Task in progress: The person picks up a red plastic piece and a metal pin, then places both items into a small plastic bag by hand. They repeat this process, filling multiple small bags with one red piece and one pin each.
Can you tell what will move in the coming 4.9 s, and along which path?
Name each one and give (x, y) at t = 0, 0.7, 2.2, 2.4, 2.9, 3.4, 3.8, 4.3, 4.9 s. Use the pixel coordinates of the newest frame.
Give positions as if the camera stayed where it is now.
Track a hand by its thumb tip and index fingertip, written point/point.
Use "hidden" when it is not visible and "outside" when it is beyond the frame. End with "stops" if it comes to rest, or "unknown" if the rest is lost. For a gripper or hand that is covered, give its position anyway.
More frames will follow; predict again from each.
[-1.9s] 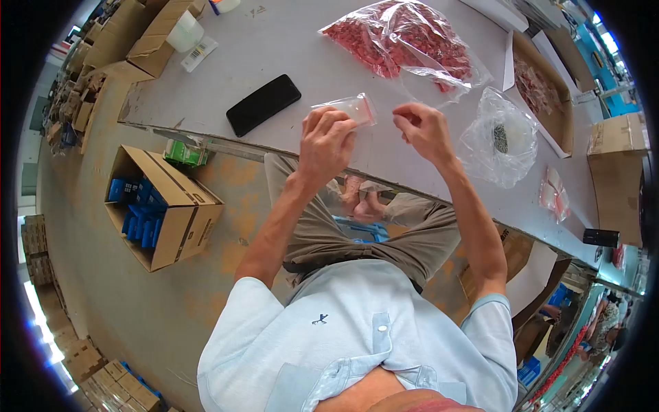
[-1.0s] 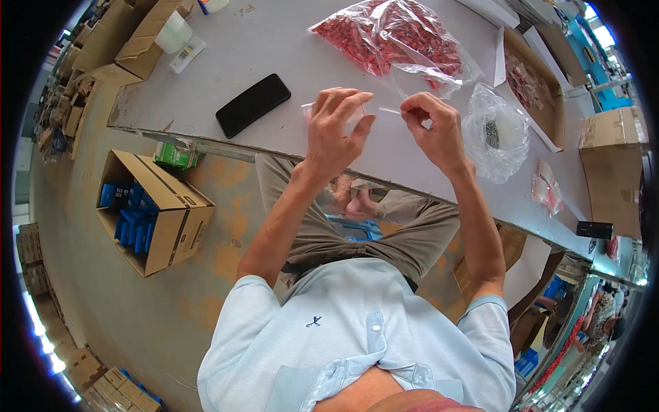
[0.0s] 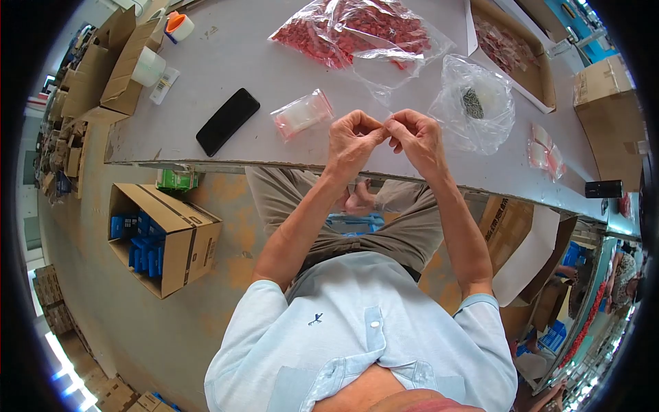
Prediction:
small clear zip bag: (387, 124) (392, 121) (393, 127) (393, 129) (395, 127) (395, 126) (400, 130) (399, 129) (404, 131)
left hand: (386, 128)/(381, 129) (387, 125)/(385, 124) (391, 136)/(391, 132) (388, 136)/(388, 131) (390, 130)/(390, 131) (391, 129)/(390, 129) (395, 135)/(396, 132) stops
right hand: (389, 120)/(385, 123) (398, 123)/(396, 122) (400, 131)/(397, 127) (398, 133)/(397, 131) (402, 130)/(405, 132) (397, 133)/(401, 133) (402, 133)/(402, 135) (401, 134)/(408, 133) (408, 130)/(406, 136)

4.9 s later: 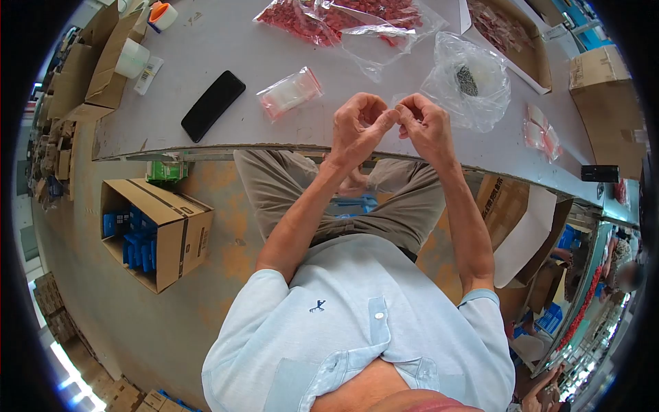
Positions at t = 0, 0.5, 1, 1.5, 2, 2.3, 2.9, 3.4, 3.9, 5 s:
left hand: (387, 109)/(385, 109) (390, 113)/(388, 110) (387, 108)/(382, 103) (383, 106)/(384, 108) (376, 99)/(377, 99) (376, 100)/(375, 99) (376, 104)/(376, 101) (386, 105)/(385, 102) (387, 102)/(386, 99) (392, 93)/(392, 93)
right hand: (400, 106)/(397, 111) (398, 114)/(405, 115) (404, 103)/(404, 110) (399, 115)/(402, 118) (474, 310)/(500, 326) (436, 337)/(543, 387) (473, 307)/(539, 361) (467, 85)/(468, 78) (472, 85)/(469, 82) (416, 94)/(415, 87)

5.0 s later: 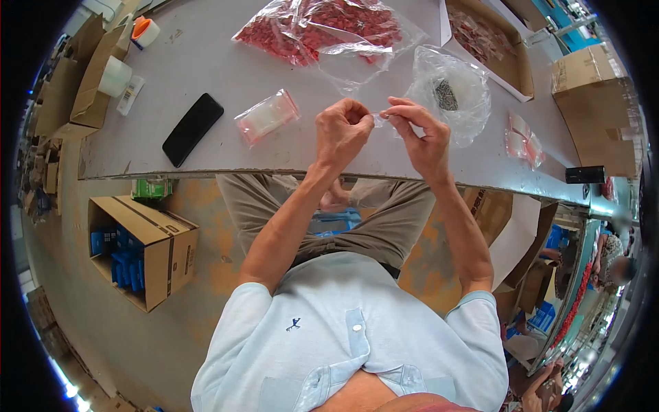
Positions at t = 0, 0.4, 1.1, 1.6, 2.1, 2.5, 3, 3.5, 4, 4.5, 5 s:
small clear zip bag: (378, 121) (375, 122) (370, 121) (362, 121) (366, 113) (365, 119) (349, 113) (345, 109) (336, 109) stops
left hand: (368, 115)/(368, 115) (373, 117)/(375, 117) (361, 112)/(361, 114) (357, 112)/(358, 113) (357, 115)/(359, 114) (358, 115)/(358, 114) (338, 113)/(340, 111) (335, 110)/(335, 108) (329, 107)/(330, 105) (333, 110)/(333, 108) (328, 106)/(329, 104)
right hand: (392, 117)/(390, 110) (384, 121)/(380, 114) (400, 111)/(397, 105) (364, 124)/(362, 112) (366, 119)/(371, 106) (367, 118)/(369, 115) (349, 66)/(341, 56) (324, 59)/(320, 51) (342, 111)/(337, 96) (342, 105)/(341, 98) (322, 63)/(320, 57)

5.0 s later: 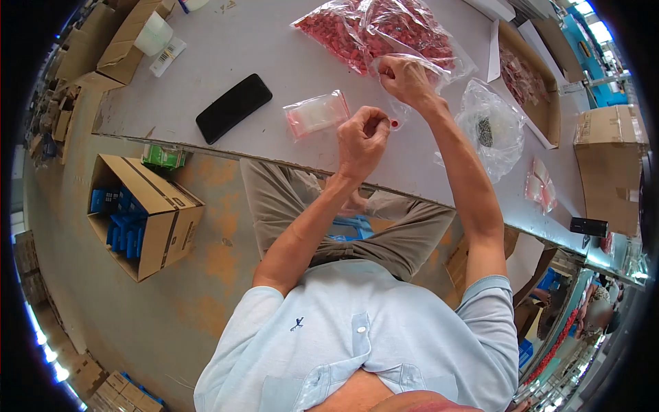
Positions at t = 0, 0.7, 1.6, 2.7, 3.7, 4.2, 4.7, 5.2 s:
small clear zip bag: (394, 123) (399, 131) (407, 141) (405, 150) (413, 162) (414, 162) (529, 104) hidden
small red plastic piece: (394, 124) hidden (402, 151) (400, 155) (409, 165) (411, 165) (522, 105) hidden
small red plastic piece: hidden (403, 128) hidden (402, 156) (411, 168) (414, 168) (525, 104) hidden
left hand: (385, 120)/(386, 118) (393, 127)/(394, 125) (406, 137)/(404, 132) (404, 139)/(403, 134) (407, 149)/(405, 144) (403, 151)/(403, 149) (411, 149)/(411, 150) (341, 139)/(343, 134)
right hand: (381, 75)/(380, 68) (399, 130)/(404, 127) (416, 134)/(414, 132) (418, 143)/(417, 140) (422, 159)/(424, 155) (425, 164)/(425, 159) (542, 116)/(537, 109) (389, 131)/(383, 125)

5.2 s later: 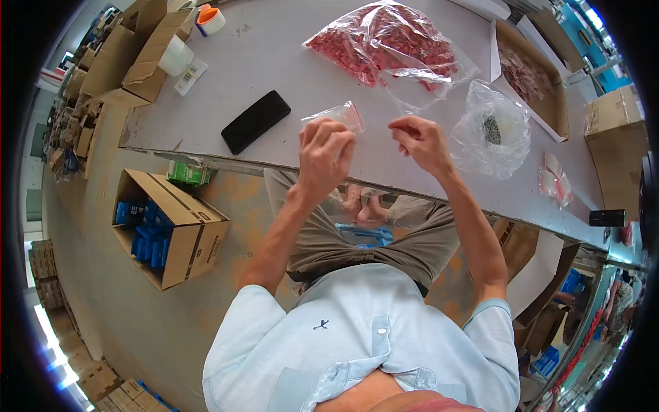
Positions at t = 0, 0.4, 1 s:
left hand: (351, 144)/(352, 138) (348, 143)/(351, 130) (352, 142)/(351, 115)
right hand: (395, 134)/(390, 129) (357, 113)/(362, 112) (359, 117)/(366, 110)

